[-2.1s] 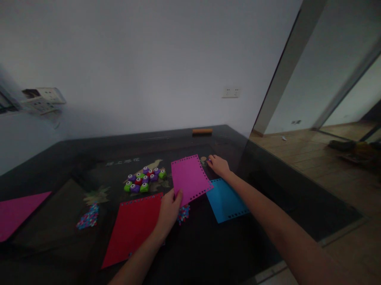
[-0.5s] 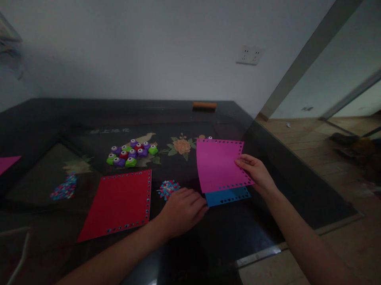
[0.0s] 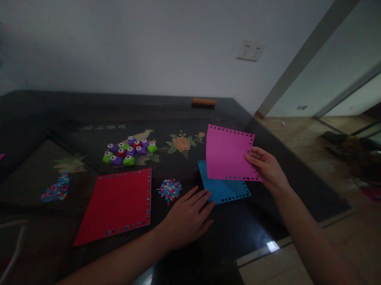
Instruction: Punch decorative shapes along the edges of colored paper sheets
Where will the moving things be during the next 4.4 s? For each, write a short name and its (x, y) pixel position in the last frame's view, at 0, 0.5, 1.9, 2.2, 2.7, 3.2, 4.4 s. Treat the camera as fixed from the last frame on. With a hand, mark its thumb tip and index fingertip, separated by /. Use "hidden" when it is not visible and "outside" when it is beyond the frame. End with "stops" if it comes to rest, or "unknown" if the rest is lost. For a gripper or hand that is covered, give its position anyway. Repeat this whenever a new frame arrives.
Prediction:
pink paper sheet with punched edges: (230, 154) (228, 173) (222, 178) (221, 178) (220, 178) stops
left hand: (212, 220)/(215, 204) (205, 209)/(209, 205) (201, 205)/(209, 192) stops
right hand: (244, 156)/(247, 151) (240, 168)/(241, 161) (233, 172)/(235, 163) (233, 172)/(234, 164) (233, 172)/(234, 164) (232, 172)/(233, 164) (233, 169)/(233, 162)

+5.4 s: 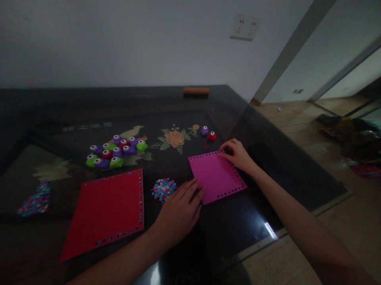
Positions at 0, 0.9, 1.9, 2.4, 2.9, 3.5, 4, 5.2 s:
red paper sheet with punched edges: (108, 210) (108, 210) (108, 210) (108, 210) (108, 210) (109, 204) (103, 204) (120, 189)
left hand: (197, 204)/(206, 191) (93, 180)/(105, 172) (103, 190)/(104, 173) (102, 189)/(103, 175) (103, 190)/(102, 178) (94, 183)/(94, 173) (86, 178)/(86, 177) (127, 224)/(120, 238)
right hand: (219, 154)/(220, 151) (220, 152)/(219, 150) (189, 160)/(192, 155) (190, 159)/(192, 156) (174, 164)/(177, 160) (139, 178)/(137, 170) (132, 168)/(137, 166) (139, 145)/(142, 145)

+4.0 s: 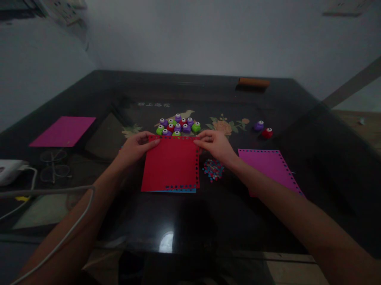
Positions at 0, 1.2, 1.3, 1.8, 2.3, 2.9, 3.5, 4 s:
red paper sheet with punched edges: (172, 163) (191, 154) (191, 155) (193, 155) (196, 159) (207, 177) (206, 175) (182, 142)
left hand: (161, 140)/(158, 141) (188, 184)/(181, 192) (189, 183)/(183, 191) (189, 185)/(184, 193) (192, 187)/(184, 194) (192, 204)/(199, 189) (192, 203)/(200, 182) (189, 168)/(182, 177)
right hand: (193, 142)/(196, 142) (210, 122)/(210, 124) (210, 122)/(210, 124) (211, 121)/(212, 122) (213, 118)/(213, 124) (203, 124)/(203, 127) (194, 128)/(199, 126) (203, 132)/(205, 127)

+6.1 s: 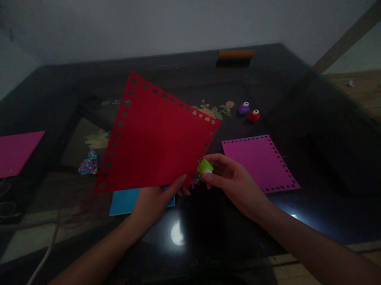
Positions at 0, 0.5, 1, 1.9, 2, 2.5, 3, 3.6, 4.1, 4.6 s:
red paper sheet with punched edges: (158, 141) (162, 142) (164, 144) stops
green craft punch: (205, 168) (202, 172) stops
left hand: (184, 176)/(184, 191) (183, 180)/(181, 190) (183, 184)/(184, 189) (185, 182)/(186, 193) (183, 183)/(183, 190) (187, 182)/(188, 195) stops
right hand: (200, 178)/(202, 162) (198, 183)/(200, 167) (196, 186)/(196, 170) (194, 186)/(195, 172) (194, 186)/(195, 172) (194, 185)/(195, 172) (194, 184)/(195, 172) stops

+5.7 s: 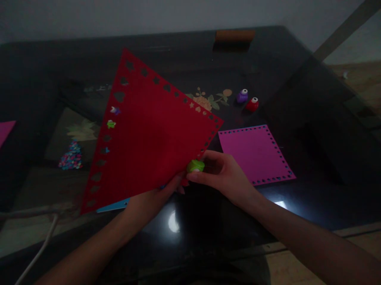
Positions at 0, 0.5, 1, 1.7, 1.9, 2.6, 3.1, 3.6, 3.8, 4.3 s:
red paper sheet with punched edges: hidden hidden hidden (135, 122) (136, 122) (132, 123) (154, 122) (160, 122) (164, 124) (168, 129)
green craft punch: (195, 166) (195, 165) (204, 155) (201, 156) (203, 155) (207, 152) (219, 137) (261, 91) (255, 87) (236, 102)
right hand: (185, 178)/(187, 164) (187, 178)/(189, 163) (209, 145)/(197, 153) (199, 157)/(197, 155) (200, 156)/(197, 154) (199, 163)/(199, 146) (211, 143)/(213, 129) (257, 93)/(254, 87) (251, 88)/(251, 85) (233, 103)/(233, 100)

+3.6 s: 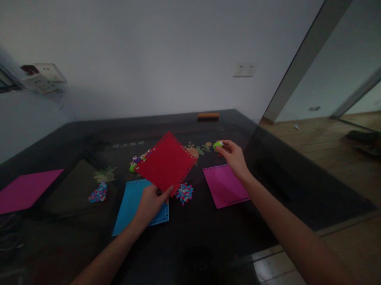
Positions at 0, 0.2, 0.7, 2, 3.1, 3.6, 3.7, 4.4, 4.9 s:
red paper sheet with punched edges: (167, 163) (169, 164) (171, 167) (194, 178) (226, 172) (230, 182) stops
left hand: (174, 185)/(168, 198) (174, 186)/(168, 197) (174, 188)/(170, 199) (184, 196)/(183, 203) (201, 212)/(203, 211) (211, 206)/(216, 196) stops
right hand: (215, 147)/(216, 143) (216, 143)/(217, 141) (211, 151)/(211, 149) (212, 179)/(211, 178) (238, 172)/(239, 165) (242, 178)/(242, 170) stops

